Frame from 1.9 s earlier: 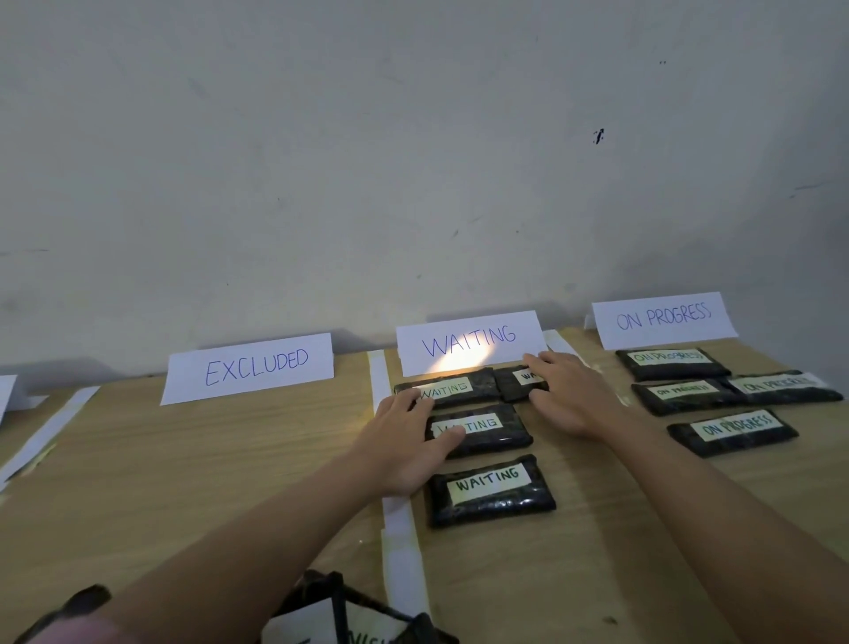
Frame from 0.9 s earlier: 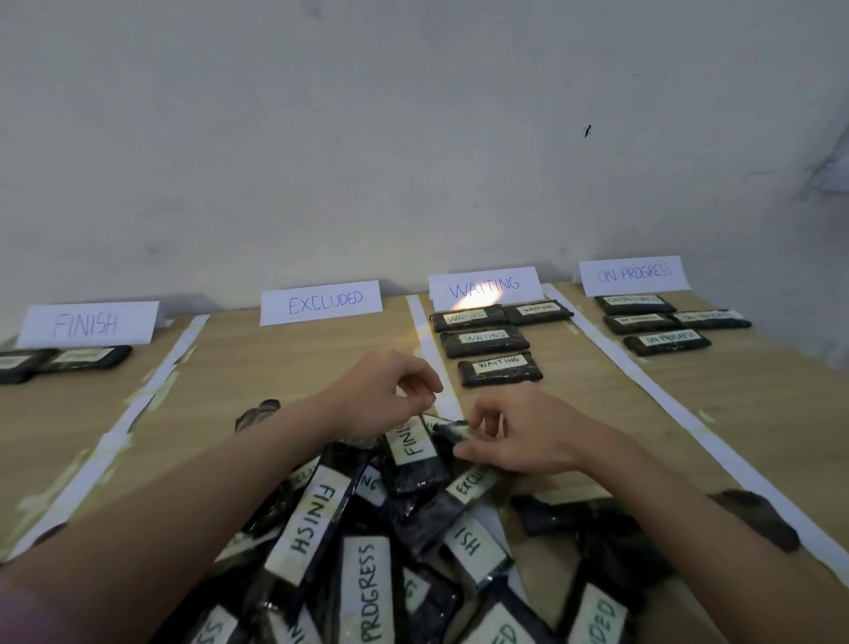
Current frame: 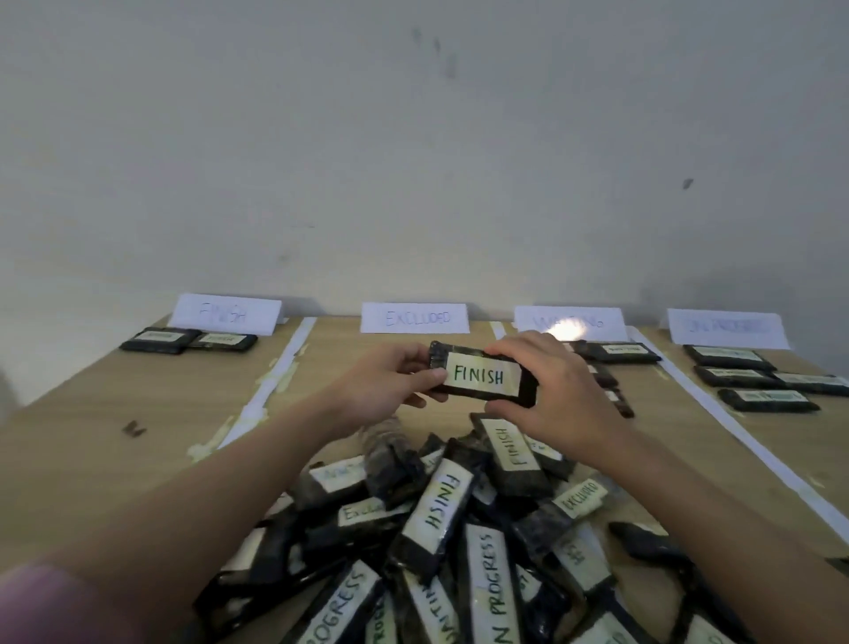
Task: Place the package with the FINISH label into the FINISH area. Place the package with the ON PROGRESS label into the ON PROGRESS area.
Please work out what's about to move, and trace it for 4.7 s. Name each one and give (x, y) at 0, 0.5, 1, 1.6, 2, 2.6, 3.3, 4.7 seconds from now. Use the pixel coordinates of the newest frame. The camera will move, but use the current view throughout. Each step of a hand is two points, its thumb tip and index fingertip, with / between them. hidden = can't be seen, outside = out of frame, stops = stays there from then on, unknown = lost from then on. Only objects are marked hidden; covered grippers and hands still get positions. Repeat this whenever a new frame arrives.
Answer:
small black FINISH package: (483, 374) (257, 359) (203, 362) stops
black ON PROGRESS package: (395, 474) (395, 474) (395, 474) (395, 474) (395, 474) (254, 393) (282, 378) (748, 425)
left hand: (445, 372)/(454, 369) (217, 359)/(231, 357) (143, 403)/(155, 385) (161, 408)/(177, 392) (186, 445)/(202, 441) (180, 355)/(198, 388) (203, 362)/(208, 338) (754, 399)/(751, 411)
right hand: (485, 407)/(483, 348) (246, 375)/(248, 328) (189, 376)/(210, 355) (196, 394)/(201, 381) (209, 474)/(224, 470) (227, 402)/(215, 390) (243, 434)/(264, 356) (775, 463)/(787, 392)

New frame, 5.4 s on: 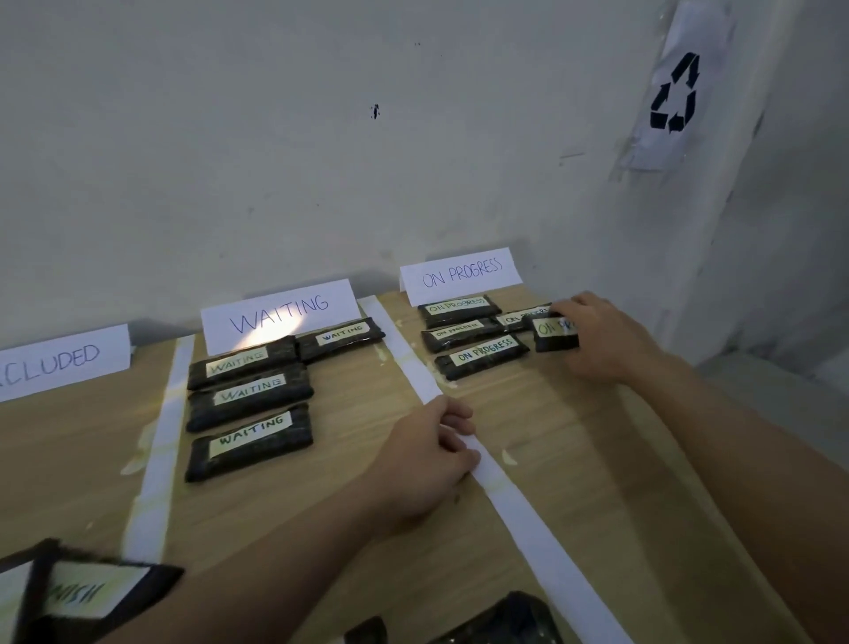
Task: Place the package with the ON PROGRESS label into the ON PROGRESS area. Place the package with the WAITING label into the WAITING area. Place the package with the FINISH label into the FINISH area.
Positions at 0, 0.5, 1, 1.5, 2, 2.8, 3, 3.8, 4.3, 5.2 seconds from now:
black ON PROGRESS package: (564, 332) (554, 344) (556, 335) (539, 349) stops
black WAITING roll package: outside outside outside outside outside outside outside outside (167, 452) (262, 485)
left hand: (474, 446)/(477, 411) (479, 450)/(481, 407) (477, 451)/(478, 407) (394, 436)/(406, 415) outside outside outside outside (73, 519)/(73, 389) (44, 532)/(78, 487)
right hand: (571, 353)/(551, 309) (556, 360)/(530, 320) (558, 353)/(534, 328) (471, 355)/(456, 347) outside outside outside outside (234, 494)/(199, 417) (171, 531)/(153, 522)

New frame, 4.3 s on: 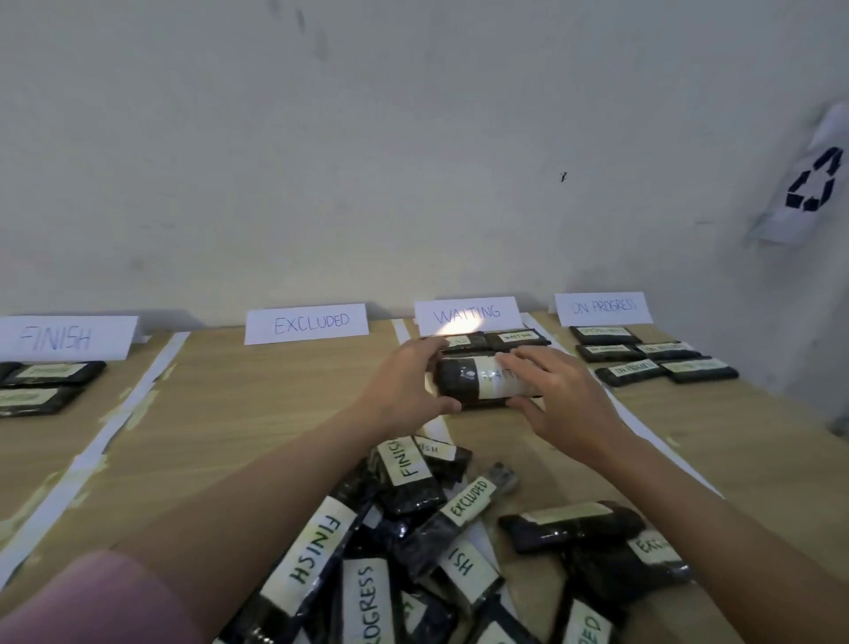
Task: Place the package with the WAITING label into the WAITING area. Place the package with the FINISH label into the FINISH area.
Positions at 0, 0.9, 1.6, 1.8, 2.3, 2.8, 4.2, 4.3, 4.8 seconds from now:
black WAITING roll package: (491, 378) (533, 409) stops
black FINISH package: (440, 455) (440, 455) (445, 414) (453, 375) (330, 350) outside outside stops
left hand: (465, 399)/(451, 333) (429, 407)/(435, 389) (396, 434)/(395, 403) (400, 437)/(398, 417) (277, 355)/(289, 352) outside outside outside (198, 474)/(220, 467)
right hand: (515, 413)/(502, 364) (485, 425)/(469, 419) (458, 441)/(439, 384) (475, 403)/(456, 339) (321, 401)/(338, 311) outside outside outside (295, 446)/(287, 452)

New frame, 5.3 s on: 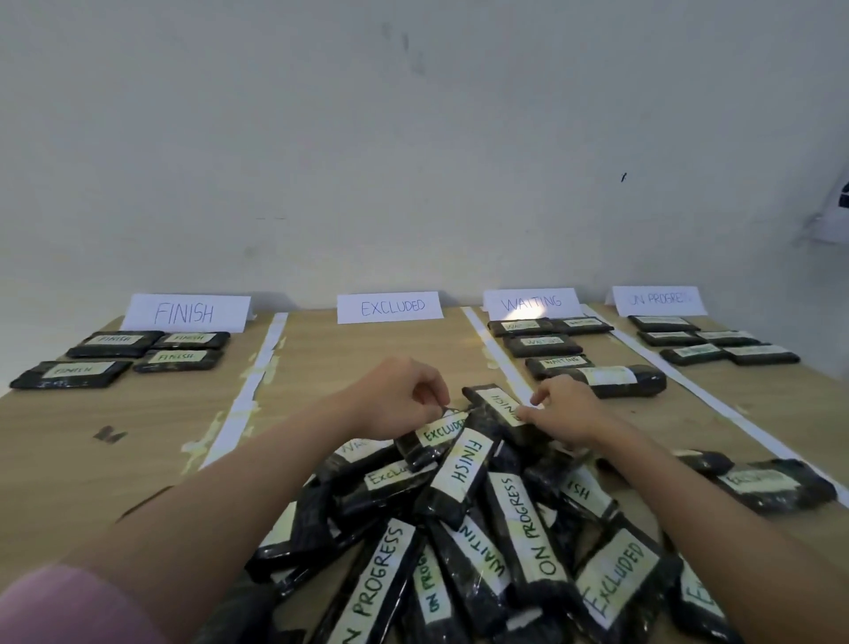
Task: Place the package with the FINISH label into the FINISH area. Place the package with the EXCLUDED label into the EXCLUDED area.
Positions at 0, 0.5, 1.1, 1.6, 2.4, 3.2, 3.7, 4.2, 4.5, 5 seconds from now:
wide black FINISH package: (504, 410) (518, 339) (487, 351) (273, 345) (149, 383) (161, 382) stops
flat black EXCLUDED package: (692, 462) (692, 462) (692, 462) (692, 462) (692, 462) (692, 462) (660, 468) (682, 418) (673, 403) (589, 369)
left hand: (438, 406)/(447, 406) (500, 350)/(483, 341) (461, 322)/(472, 328) (205, 311)/(236, 325) (114, 433)/(119, 418) (456, 375)/(470, 374) (592, 430)/(595, 429) (627, 402)/(627, 400) (614, 391)/(620, 390) (562, 344)/(554, 353)
right hand: (512, 408)/(535, 410) (530, 353)/(520, 341) (504, 364)/(544, 290) (270, 376)/(265, 312) (133, 398)/(153, 369) (499, 365)/(501, 369) (665, 468)/(630, 444) (678, 444)/(669, 388) (668, 427)/(666, 376) (588, 394)/(589, 348)

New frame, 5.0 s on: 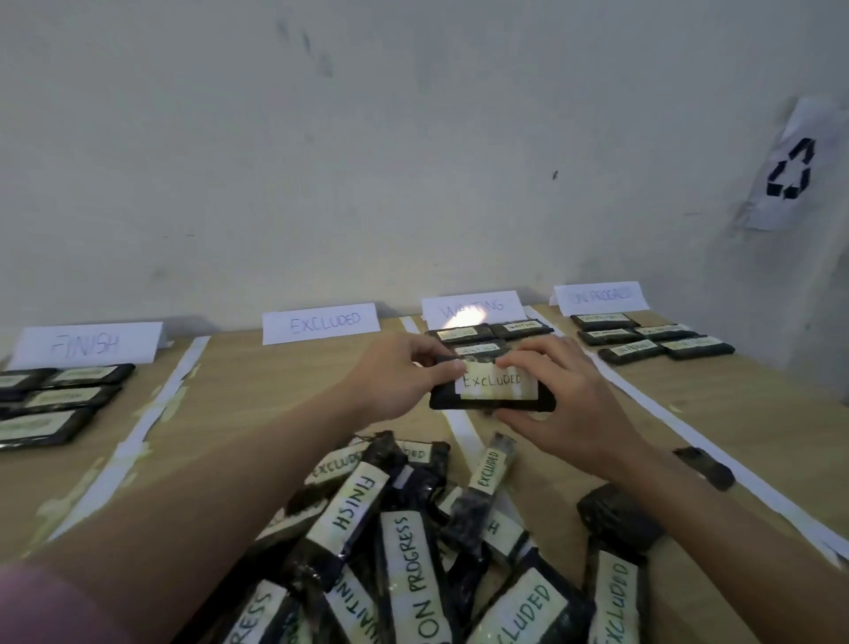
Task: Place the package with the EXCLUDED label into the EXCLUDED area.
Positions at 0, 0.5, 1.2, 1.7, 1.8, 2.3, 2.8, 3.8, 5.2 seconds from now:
flat black EXCLUDED package: (492, 385) (285, 345) (234, 360) stops
black EXCLUDED roll package: (650, 498) (650, 498) (650, 498) (650, 498) (650, 498) (650, 498) (617, 462) (308, 352) (330, 348)
left hand: (466, 358)/(462, 368) (221, 328)/(234, 338) (192, 404)/(200, 395) (273, 376)/(287, 367) (322, 382)/(338, 373) (528, 477)/(535, 469) (566, 452)/(541, 425) (250, 410)/(249, 404) (387, 420)/(395, 411)
right hand: (497, 412)/(498, 360) (292, 358)/(286, 325) (234, 361)/(238, 344) (315, 356)/(310, 357) (365, 369)/(360, 372) (625, 461)/(594, 461) (610, 495)/(581, 424) (340, 365)/(339, 329) (425, 462)/(411, 435)

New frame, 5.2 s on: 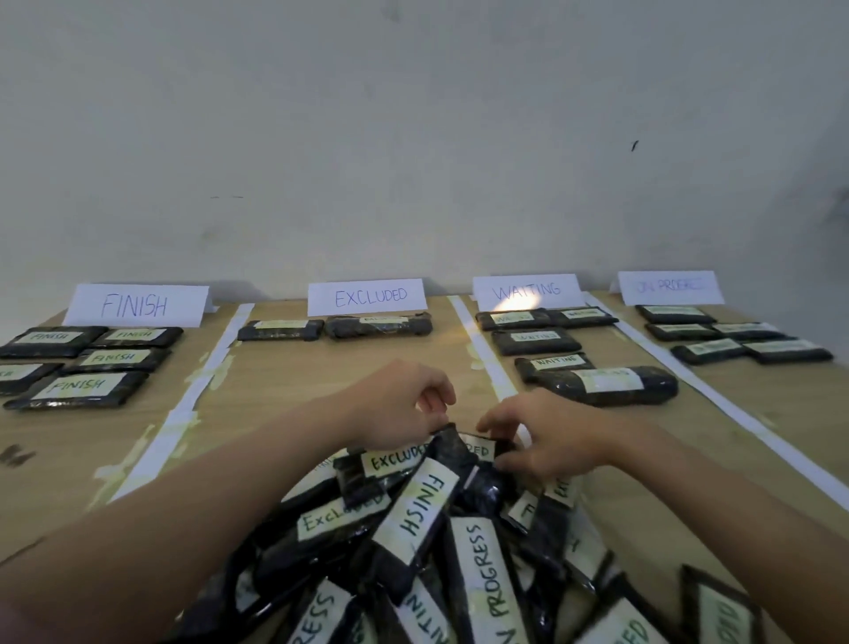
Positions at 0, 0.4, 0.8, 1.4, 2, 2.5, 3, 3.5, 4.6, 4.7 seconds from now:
black EXCLUDED package: (475, 450) (464, 380) (491, 362) (402, 342) (266, 351) stops
small black EXCLUDED package: (389, 463) (389, 463) (389, 463) (389, 463) (389, 463) (389, 463) (405, 452) (377, 353) (340, 357) (337, 357)
left hand: (449, 412)/(456, 401) (431, 359)/(428, 333) (450, 342)/(458, 349) (363, 375)/(359, 374) (252, 400)/(259, 384) (319, 397)/(327, 386) (395, 437)/(400, 419) (353, 355)/(357, 357) (415, 374)/(416, 369) (459, 374)/(459, 369)
right hand: (488, 459)/(468, 427) (494, 395)/(483, 361) (473, 385)/(488, 328) (391, 356)/(402, 315) (257, 361)/(274, 340) (331, 386)/(328, 384) (433, 452)/(417, 441) (389, 380)/(391, 330) (443, 371)/(438, 372) (483, 385)/(478, 387)

